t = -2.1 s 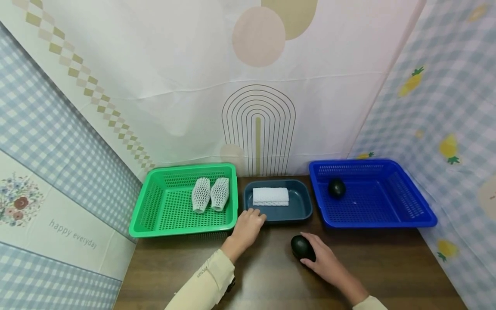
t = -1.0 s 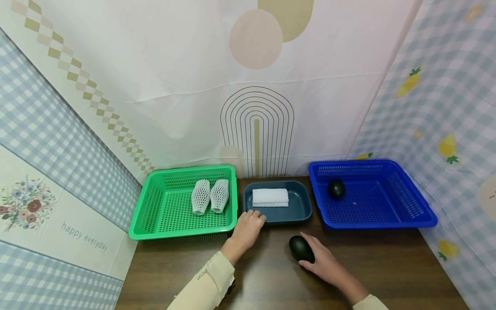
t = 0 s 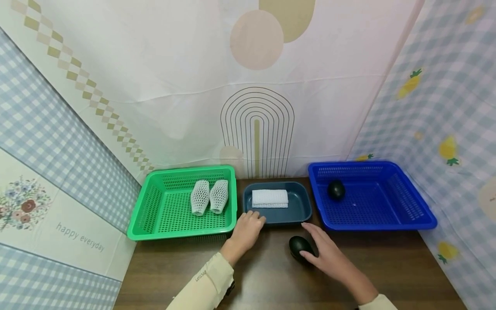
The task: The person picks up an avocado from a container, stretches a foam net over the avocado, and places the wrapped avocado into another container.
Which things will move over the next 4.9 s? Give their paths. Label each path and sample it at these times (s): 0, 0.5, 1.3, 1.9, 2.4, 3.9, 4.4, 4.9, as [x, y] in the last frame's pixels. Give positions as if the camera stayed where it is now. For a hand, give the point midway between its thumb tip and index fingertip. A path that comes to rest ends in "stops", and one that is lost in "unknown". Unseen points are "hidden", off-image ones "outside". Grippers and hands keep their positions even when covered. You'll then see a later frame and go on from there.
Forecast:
white foam net sleeve: [270, 197] [270, 197] [273, 197] [275, 198] [273, 187] [284, 204] [291, 204] [287, 210]
left hand: [262, 222] [265, 221] [268, 199] [267, 199] [263, 188] [278, 201] [292, 201] [285, 196]
right hand: [303, 237] [306, 223] [301, 214] [299, 212] [303, 207] [298, 204] [297, 206] [296, 215]

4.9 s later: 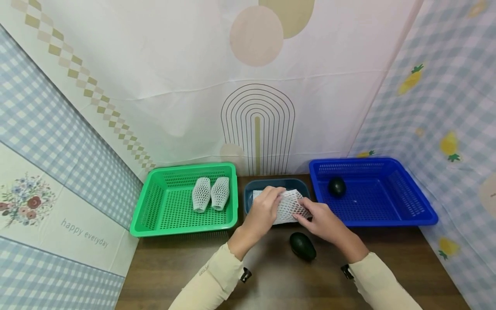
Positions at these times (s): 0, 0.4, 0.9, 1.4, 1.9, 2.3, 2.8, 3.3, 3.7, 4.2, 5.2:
dark green avocado: [302, 246] [302, 246] [302, 246] [302, 246] [302, 246] [302, 246] [302, 246] [302, 246] [302, 245] [303, 244] [312, 208]
white foam net sleeve: [288, 207] [284, 208] [290, 213] [283, 216] [283, 215] [283, 208] [283, 207] [275, 208] stops
left hand: [285, 193] [280, 191] [292, 207] [283, 199] [280, 201] [288, 206] [283, 209] [275, 210] stops
right hand: [296, 211] [298, 216] [296, 211] [296, 215] [299, 215] [296, 210] [302, 208] [301, 235] [302, 242] [304, 242] [316, 208]

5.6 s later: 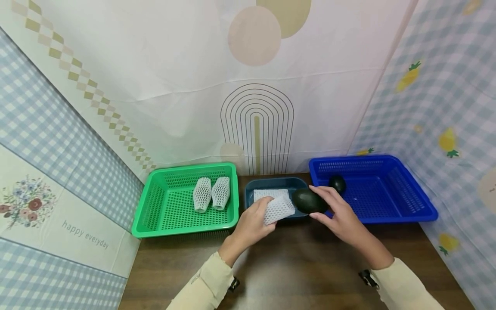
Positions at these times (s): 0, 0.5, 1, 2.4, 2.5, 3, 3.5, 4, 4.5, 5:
dark green avocado: [308, 201] [299, 206] [294, 209] [286, 213] [285, 213] [269, 207] [236, 197] [212, 189] [197, 183] [186, 184]
white foam net sleeve: [278, 208] [281, 208] [283, 211] [285, 213] [284, 213] [271, 205] [238, 194] [214, 188] [197, 183] [186, 183]
left hand: [276, 210] [279, 208] [284, 210] [285, 213] [285, 212] [271, 207] [238, 196] [215, 189] [198, 184] [185, 182]
right hand: [311, 201] [302, 207] [298, 210] [295, 210] [293, 210] [292, 200] [270, 217] [246, 228] [235, 232] [237, 233]

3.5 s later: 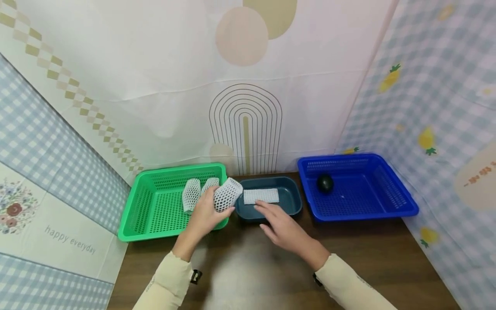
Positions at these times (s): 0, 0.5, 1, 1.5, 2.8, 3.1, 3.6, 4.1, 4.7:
dark green avocado: [225, 197] [201, 190] [186, 185] [175, 185] [176, 192] [176, 193] [174, 195] stops
white foam net sleeve: [227, 195] [203, 189] [186, 184] [175, 184] [176, 192] [176, 193] [174, 195] stops
left hand: [228, 196] [205, 190] [187, 185] [174, 184] [175, 187] [175, 188] [174, 182] [187, 179] [221, 191]
right hand: [259, 216] [236, 228] [225, 233] [227, 233] [228, 233] [229, 233] [228, 233] [239, 227] [270, 214]

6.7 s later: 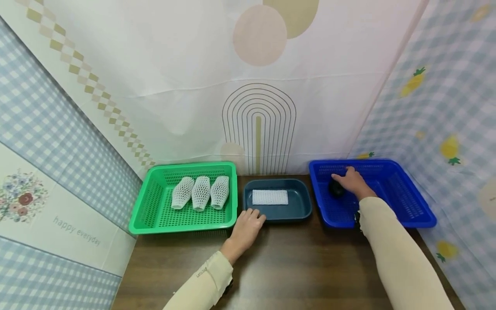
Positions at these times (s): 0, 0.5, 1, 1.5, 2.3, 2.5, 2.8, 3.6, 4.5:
dark green avocado: [336, 188] [334, 188] [335, 188] [341, 184] [336, 177] [333, 181] [326, 189] [297, 235] [292, 245]
right hand: [342, 171] [336, 183] [336, 187] [344, 181] [335, 175] [332, 179] [326, 189] [298, 235] [293, 242]

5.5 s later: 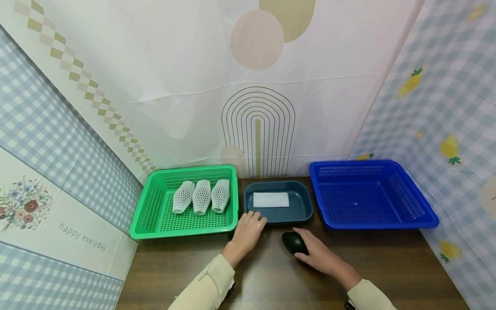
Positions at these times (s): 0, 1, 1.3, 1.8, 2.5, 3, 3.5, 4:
white foam net sleeve: [271, 200] [271, 200] [271, 200] [271, 200] [278, 196] [280, 192] [284, 199] [289, 205]
left hand: [265, 222] [264, 222] [264, 221] [273, 201] [270, 196] [271, 193] [277, 197] [284, 199]
right hand: [295, 240] [301, 230] [302, 216] [297, 207] [298, 201] [301, 194] [297, 197] [297, 204]

